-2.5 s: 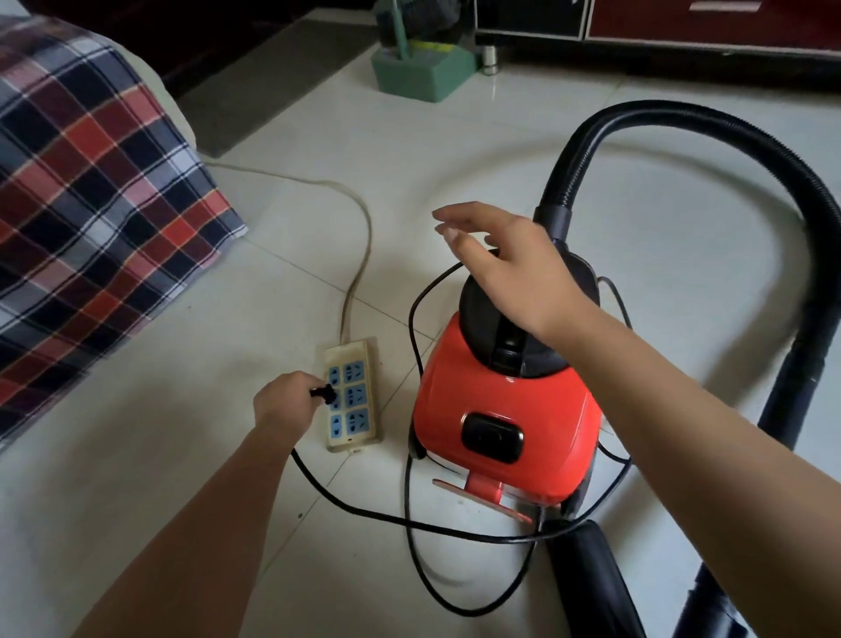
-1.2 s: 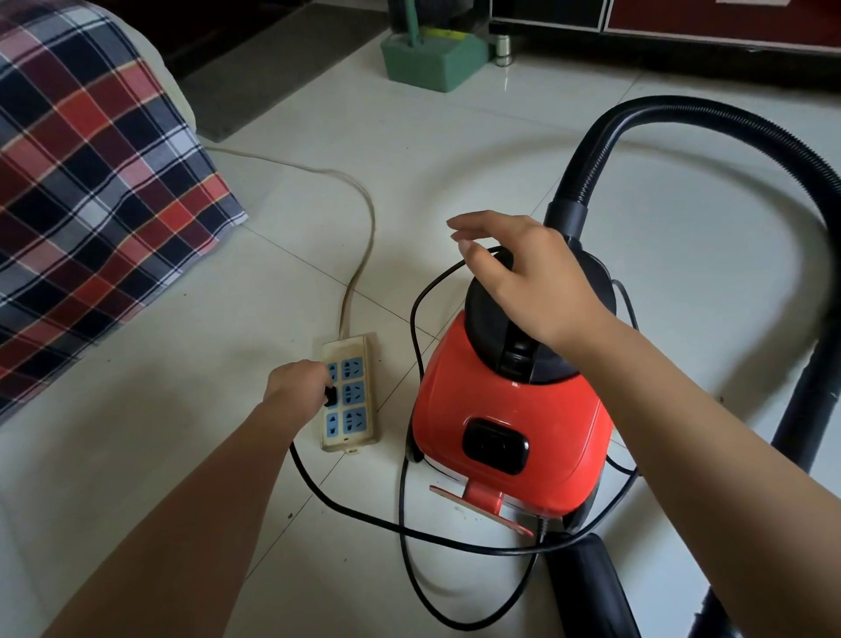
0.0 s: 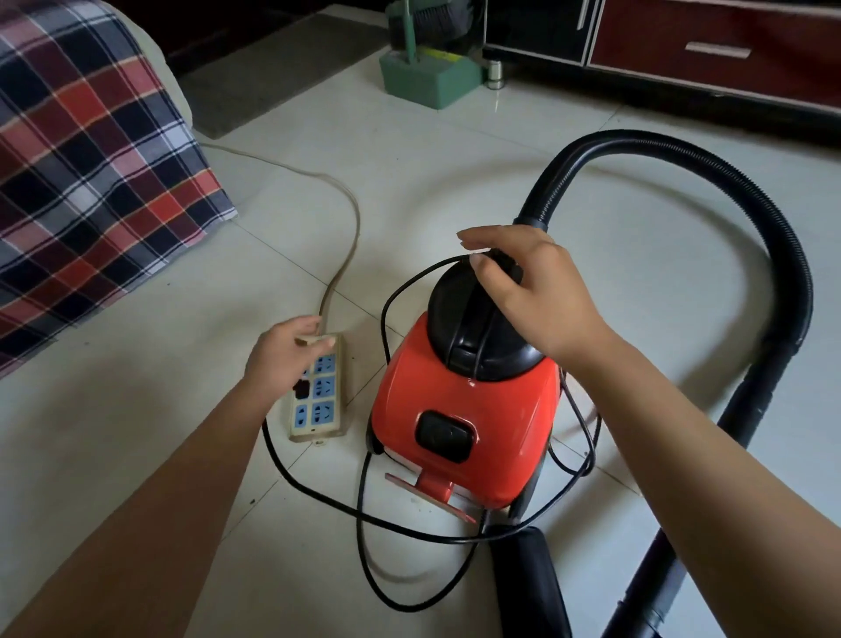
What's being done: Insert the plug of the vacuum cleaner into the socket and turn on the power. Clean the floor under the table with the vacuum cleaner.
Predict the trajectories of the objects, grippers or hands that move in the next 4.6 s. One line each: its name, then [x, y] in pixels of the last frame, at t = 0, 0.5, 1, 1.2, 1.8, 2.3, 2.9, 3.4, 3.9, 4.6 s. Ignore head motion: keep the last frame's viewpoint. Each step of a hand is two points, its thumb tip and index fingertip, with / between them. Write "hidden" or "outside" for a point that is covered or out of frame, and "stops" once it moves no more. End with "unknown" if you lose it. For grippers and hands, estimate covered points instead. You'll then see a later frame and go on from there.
left hand: [332, 337]/[321, 314] [383, 328]/[407, 322] [398, 395]/[420, 388] [432, 434]/[441, 413] [427, 487]/[431, 456] [462, 464]/[429, 421] [456, 479]/[428, 432] [457, 462]/[424, 425] [405, 460]/[422, 424] [678, 503]/[646, 488]
right hand: [475, 255]/[457, 236] [677, 257]/[646, 235] [671, 335]/[628, 315] [732, 335]/[684, 329] [750, 459]/[662, 436] [699, 386]/[658, 393] [686, 389]/[650, 389] [720, 386]/[674, 384] [748, 399]/[706, 379] [802, 445]/[779, 398]

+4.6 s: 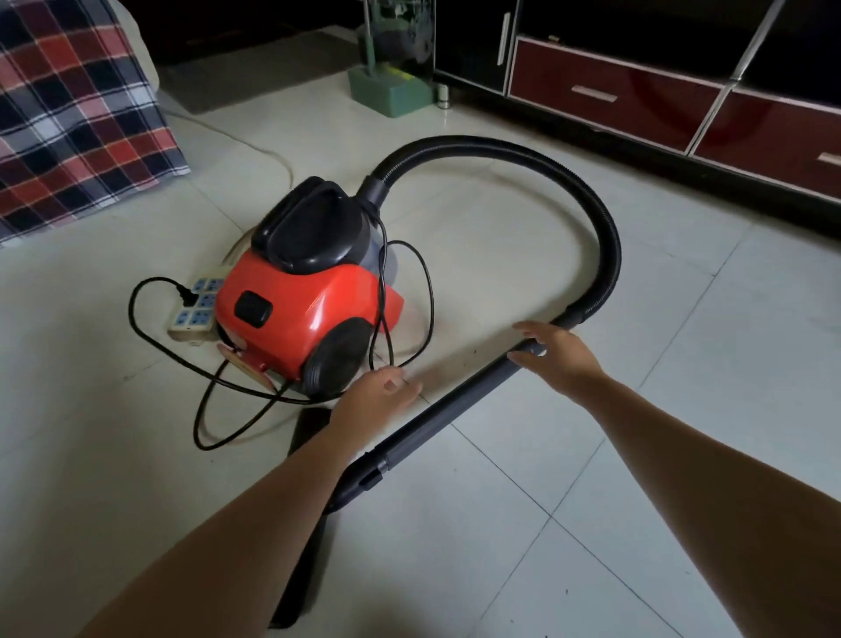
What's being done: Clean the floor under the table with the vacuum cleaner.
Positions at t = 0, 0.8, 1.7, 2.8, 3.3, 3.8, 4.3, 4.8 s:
black vacuum wand with floor nozzle and hose: [447, 409] [456, 409] [272, 476] outside outside outside outside outside
left hand: [417, 382]/[409, 379] [421, 428]/[412, 409] [185, 505]/[209, 478] outside outside outside outside outside
right hand: [511, 351]/[514, 323] [521, 397]/[507, 350] [369, 450]/[368, 424] [50, 566]/outside [24, 558]/outside outside outside outside

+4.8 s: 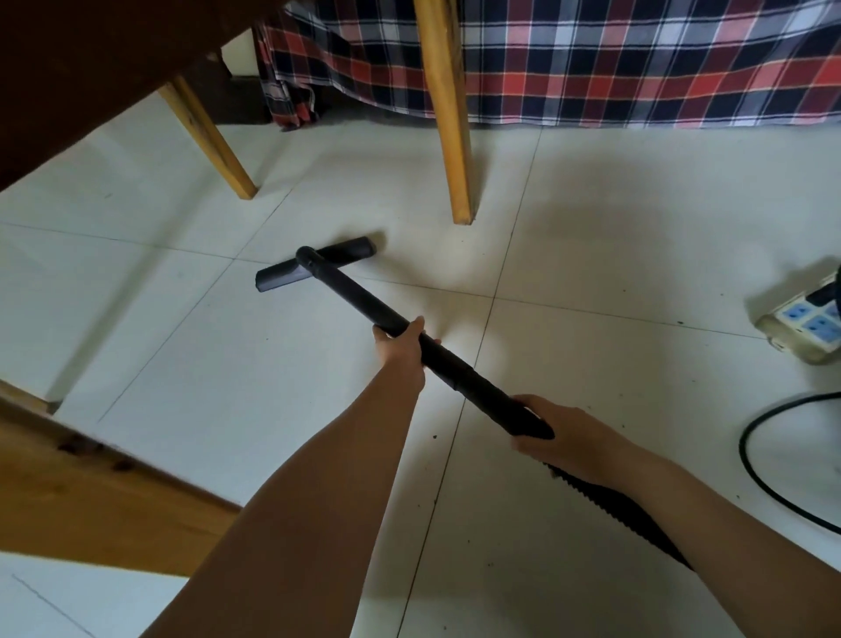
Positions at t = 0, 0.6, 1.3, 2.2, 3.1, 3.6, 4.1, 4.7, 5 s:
black vacuum wand with floor nozzle and hose: [423, 346] [425, 320] [448, 309] [520, 457] [497, 510] [439, 512] [404, 495] [491, 502] [534, 499]
left hand: [427, 322]/[395, 318] [437, 313]/[399, 306] [459, 301]/[419, 295] [513, 425]/[451, 429] [510, 490]/[467, 486] [443, 486]/[403, 487] [408, 470]/[382, 476] [500, 479]/[471, 482] [540, 478]/[505, 476]
right hand: [506, 438]/[496, 396] [493, 393]/[502, 384] [506, 387]/[517, 370] [681, 577]/[668, 540] [673, 598]/[663, 555] [587, 574]/[581, 541] [535, 546]/[531, 515] [659, 571]/[648, 536] [709, 584]/[706, 549]

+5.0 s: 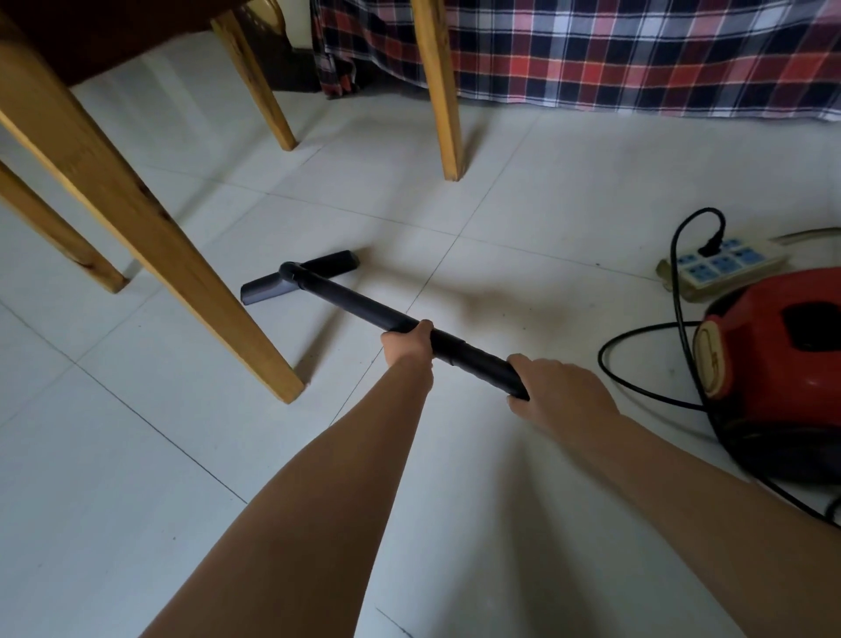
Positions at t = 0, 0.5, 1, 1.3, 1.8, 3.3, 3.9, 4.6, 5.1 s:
black vacuum wand with floor nozzle and hose: [417, 332] [399, 320] [365, 294] [355, 290] [358, 281] [287, 257] [326, 265] [371, 250] [368, 248]
left hand: [429, 326]/[412, 331] [412, 312]/[397, 319] [382, 291]/[369, 298] [375, 288]/[366, 296] [373, 279]/[358, 285] [303, 259]/[285, 273] [337, 267]/[314, 286] [383, 257]/[378, 266] [370, 246]/[366, 260]
right hand: [509, 385]/[517, 368] [474, 371]/[486, 357] [430, 337]/[443, 323] [423, 329]/[432, 308] [422, 312]/[414, 276] [347, 259]/[325, 238] [394, 275]/[374, 248] [428, 300]/[409, 262] [450, 267]/[418, 243]

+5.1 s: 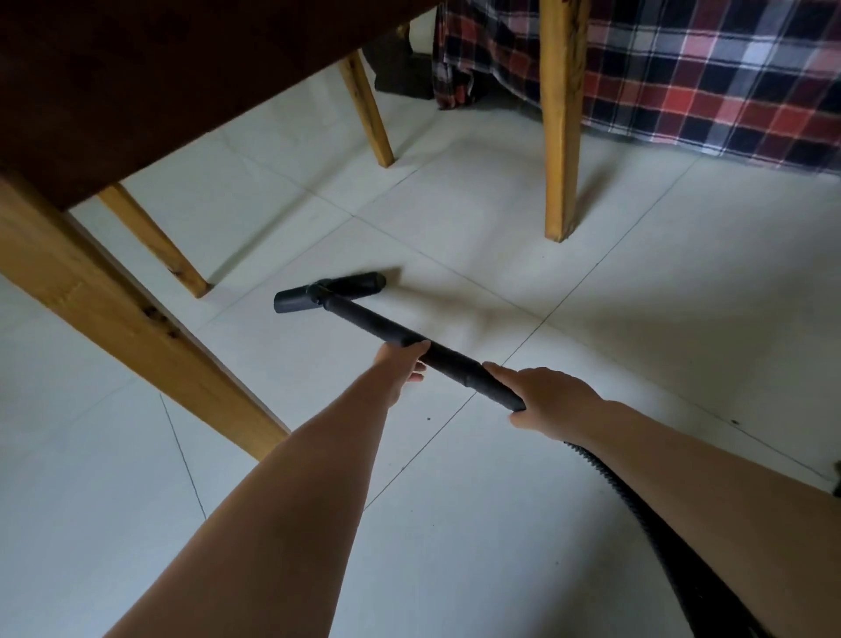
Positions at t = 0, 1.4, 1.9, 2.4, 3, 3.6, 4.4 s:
black vacuum wand with floor nozzle and hose: [420, 349] [365, 316] [391, 325] [426, 351] [413, 339] [390, 312] [437, 325]
left hand: [425, 342]/[419, 351] [373, 322]/[360, 323] [402, 330]/[384, 328] [437, 351]/[423, 350] [417, 344]/[386, 336] [394, 311]/[372, 305] [445, 323]/[423, 318]
right hand: [515, 404]/[482, 358] [428, 350]/[411, 314] [466, 364]/[443, 330] [511, 403]/[487, 358] [504, 391]/[477, 347] [456, 353]/[439, 319] [519, 375]/[495, 328]

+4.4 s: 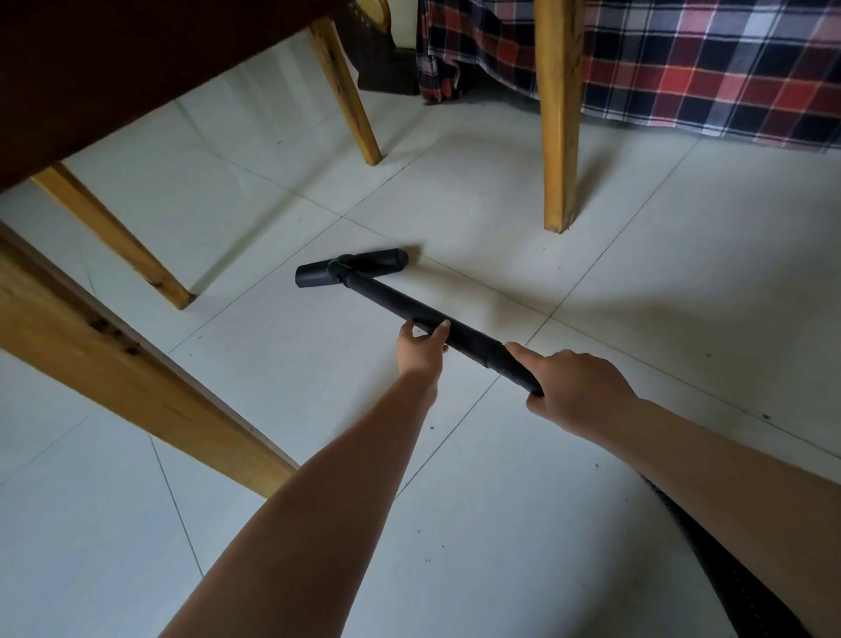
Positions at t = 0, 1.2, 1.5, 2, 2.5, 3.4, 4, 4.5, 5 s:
black vacuum wand with floor nozzle and hose: [438, 326] [463, 278] [450, 269] [446, 260] [457, 289] [405, 351] [351, 361] [335, 333] [332, 322]
left hand: [445, 324]/[421, 320] [467, 282]/[445, 272] [454, 272]/[432, 262] [449, 262]/[433, 254] [461, 290]/[439, 283] [408, 344]/[389, 340] [357, 353]/[341, 354] [343, 328]/[327, 327] [339, 318]/[327, 316]
right hand: [531, 377]/[501, 327] [533, 344]/[530, 324] [512, 330]/[512, 304] [512, 321]/[511, 301] [539, 359]/[533, 337] [516, 414]/[504, 393] [450, 410]/[445, 393] [415, 379]/[413, 367] [405, 365]/[404, 351]

